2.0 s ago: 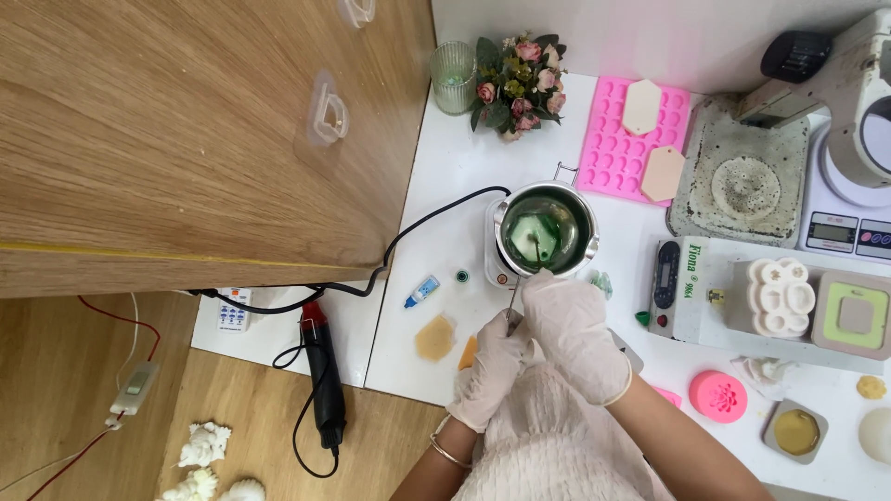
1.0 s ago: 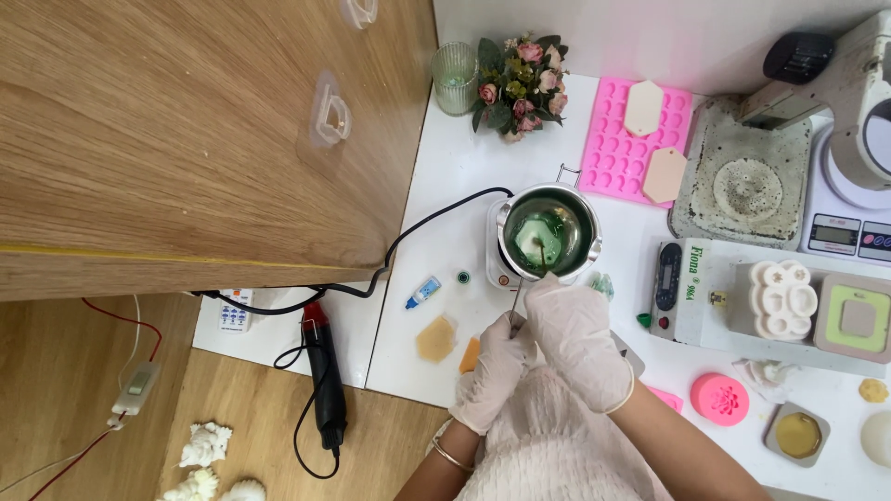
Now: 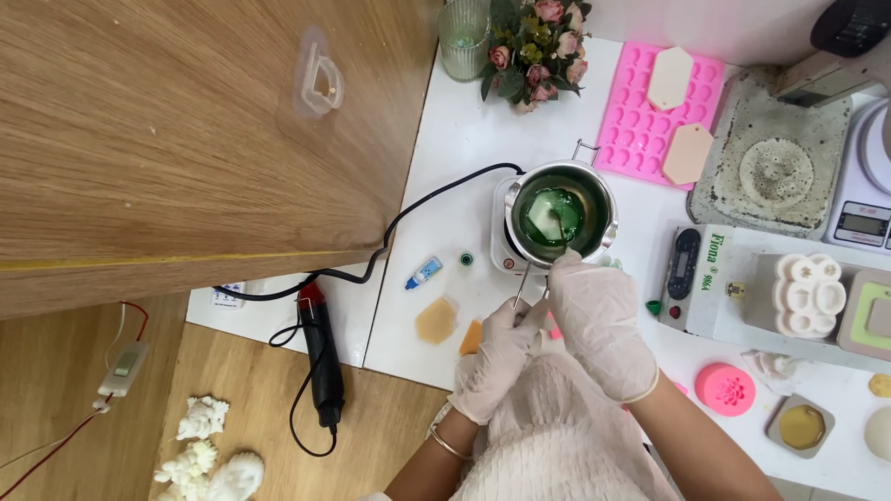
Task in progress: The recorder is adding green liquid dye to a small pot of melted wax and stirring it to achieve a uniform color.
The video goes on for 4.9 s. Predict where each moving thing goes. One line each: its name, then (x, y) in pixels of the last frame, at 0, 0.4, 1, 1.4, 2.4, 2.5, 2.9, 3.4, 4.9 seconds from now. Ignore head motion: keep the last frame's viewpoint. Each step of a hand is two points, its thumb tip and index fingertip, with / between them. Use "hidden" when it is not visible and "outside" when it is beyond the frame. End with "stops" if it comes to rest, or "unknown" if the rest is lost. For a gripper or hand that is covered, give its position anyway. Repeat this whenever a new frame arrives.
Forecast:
gold metal stirring spoon: (565, 246) (613, 253) (572, 249) (568, 253) (565, 248) (556, 252) (564, 246) (558, 242) (552, 247)
right hand: (567, 291)/(572, 284) (618, 278)/(613, 264) (596, 302)/(584, 258) (590, 306)/(584, 287) (565, 291)/(573, 274) (561, 286)/(569, 276) (561, 292)/(568, 279) (567, 281)/(567, 272) (555, 276)/(560, 280)

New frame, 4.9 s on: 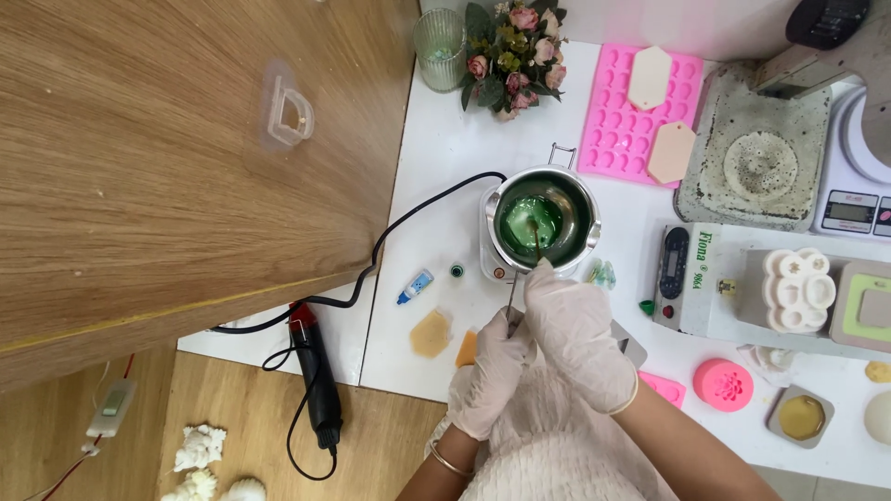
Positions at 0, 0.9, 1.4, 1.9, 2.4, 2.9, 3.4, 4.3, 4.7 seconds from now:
gold metal stirring spoon: (539, 255) (584, 260) (565, 248) (568, 249) (570, 241) (560, 242) (566, 243) (612, 244) (628, 251)
pale green-stained hexagonal wax tablet: (529, 221) (532, 221) (534, 219) (533, 225) (519, 233) (505, 234) (511, 226) (563, 214) (576, 218)
right hand: (544, 283)/(549, 287) (584, 275)/(586, 262) (576, 263)/(575, 257) (577, 261)/(577, 260) (604, 258)/(597, 248) (600, 250)/(593, 247) (607, 252)/(596, 254) (656, 263)/(648, 266) (663, 266)/(666, 281)

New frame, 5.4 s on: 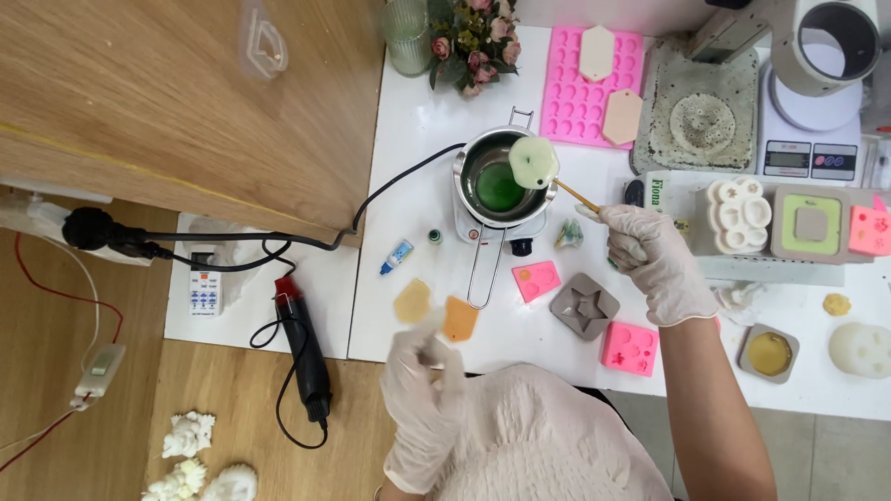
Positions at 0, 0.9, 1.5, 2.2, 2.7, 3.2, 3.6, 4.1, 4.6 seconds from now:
gold metal stirring spoon: (578, 198) (562, 198) (589, 193) (586, 196) (621, 299) (618, 343) (581, 246) (514, 187) (502, 179)
pale green-stained hexagonal wax tablet: (533, 161) (478, 167) (512, 151) (517, 157) (568, 259) (567, 305) (578, 303) stops
grey star-shaped silicone mold: (585, 306) (576, 295) (577, 301) (573, 288) (566, 300) stops
steel melting pot with wire handle: (504, 177) (504, 177) (504, 177) (504, 177) (504, 177) (504, 177) (504, 177) (466, 177) (455, 164)
left hand: (449, 346)/(437, 317) (596, 344)/(575, 334) (596, 349)/(549, 300) (591, 339)/(549, 283) (494, 369)/(483, 349) (568, 363)/(571, 328) (432, 320)/(462, 328) (474, 253)/(481, 261) (476, 248)/(475, 258)
right hand: (609, 212)/(603, 219) (596, 216)/(588, 216) (625, 206)/(613, 212) (620, 204)/(617, 212) (657, 324)/(648, 323) (629, 378)/(635, 359) (607, 278)/(607, 265) (522, 202)/(526, 205) (516, 190)/(522, 195)

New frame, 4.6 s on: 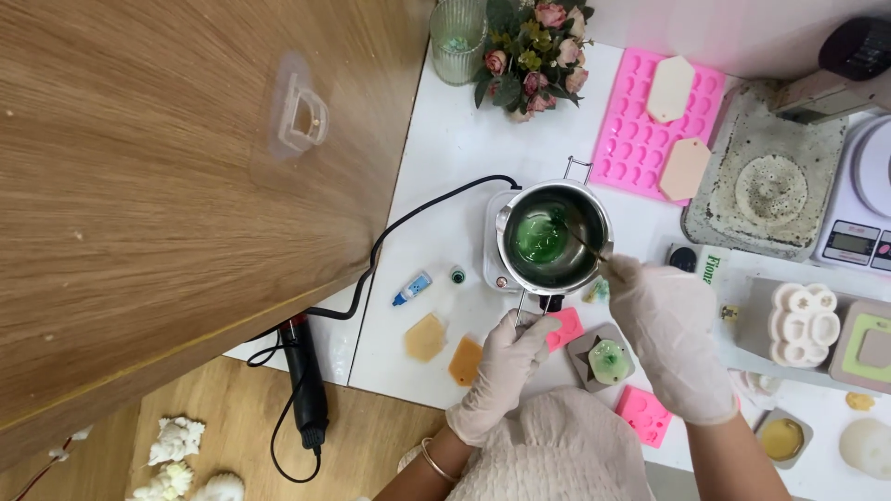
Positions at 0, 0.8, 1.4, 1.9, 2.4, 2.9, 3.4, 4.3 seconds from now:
gold metal stirring spoon: (592, 250) (597, 278) (595, 255) (599, 248) (606, 263) (609, 277) (631, 297) (626, 313)
steel melting pot with wire handle: (554, 237) (562, 239) (559, 238) (558, 237) (561, 239) (562, 241) (566, 270) (564, 284)
left hand: (550, 323)/(545, 331) (553, 325)/(546, 331) (551, 323)/(545, 331) (550, 321)/(543, 328) (552, 322)/(547, 330) (550, 324)/(546, 328) (535, 342)/(528, 335) (618, 425)/(601, 410)
right hand: (609, 268)/(611, 271) (602, 286)/(608, 285) (599, 266)/(603, 268) (605, 264)/(613, 274) (613, 275)/(619, 284) (617, 286)/(617, 294) (654, 328)/(654, 315) (652, 348)/(648, 323)

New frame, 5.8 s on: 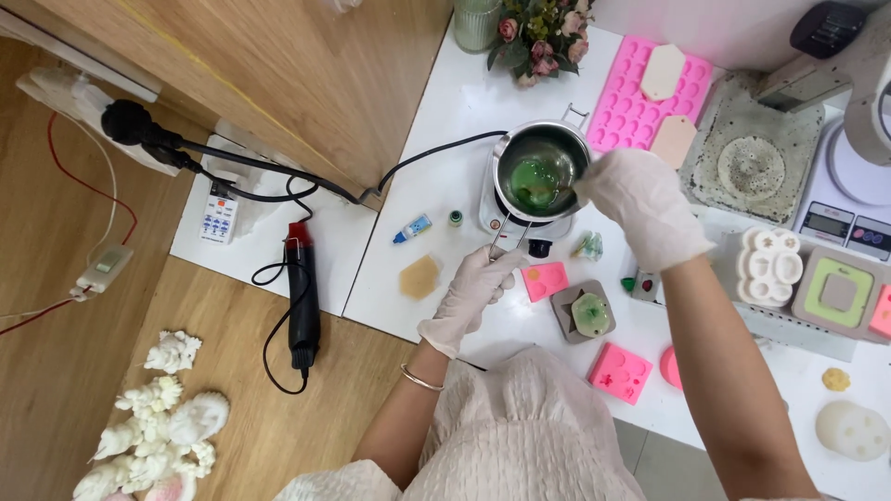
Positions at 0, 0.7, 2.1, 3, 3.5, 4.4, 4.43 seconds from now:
gold metal stirring spoon: (571, 188) (560, 177) (565, 183) (589, 189) (591, 190) (602, 192) (600, 200)
right hand: (586, 179)/(599, 187) (576, 174)/(592, 180) (578, 182)/(598, 182) (618, 201)/(624, 199) (616, 199)/(625, 197) (634, 183)/(640, 188) (624, 182)/(634, 189)

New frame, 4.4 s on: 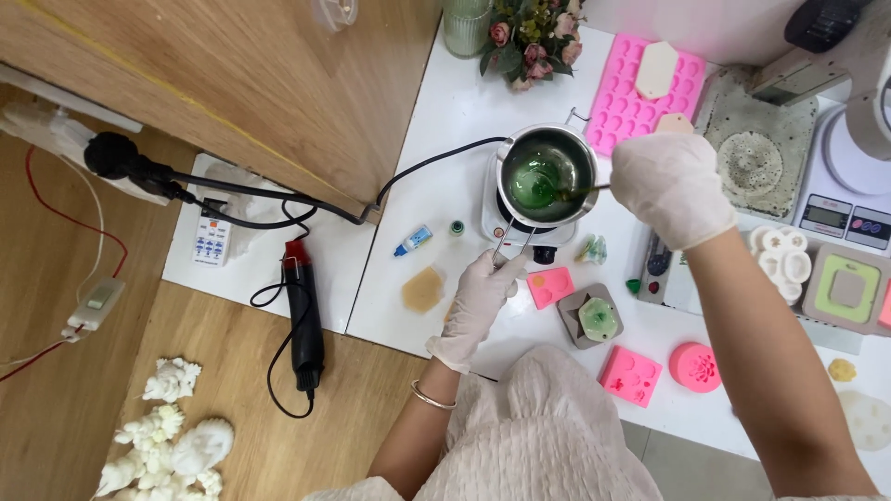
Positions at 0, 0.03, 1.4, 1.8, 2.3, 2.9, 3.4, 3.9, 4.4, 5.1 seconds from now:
gold metal stirring spoon: (597, 188) (595, 196) (590, 182) (573, 201) (595, 206) (568, 210) (595, 203) (571, 212) (547, 230) (550, 209)
right hand: (629, 177)/(635, 182) (619, 177)/(629, 183) (618, 187)/(630, 197) (595, 195)/(611, 205) (621, 197)/(628, 208) (583, 208)/(600, 219) (602, 218)/(623, 228) (592, 254)/(585, 240) (563, 266)/(539, 236) (569, 241)/(546, 212)

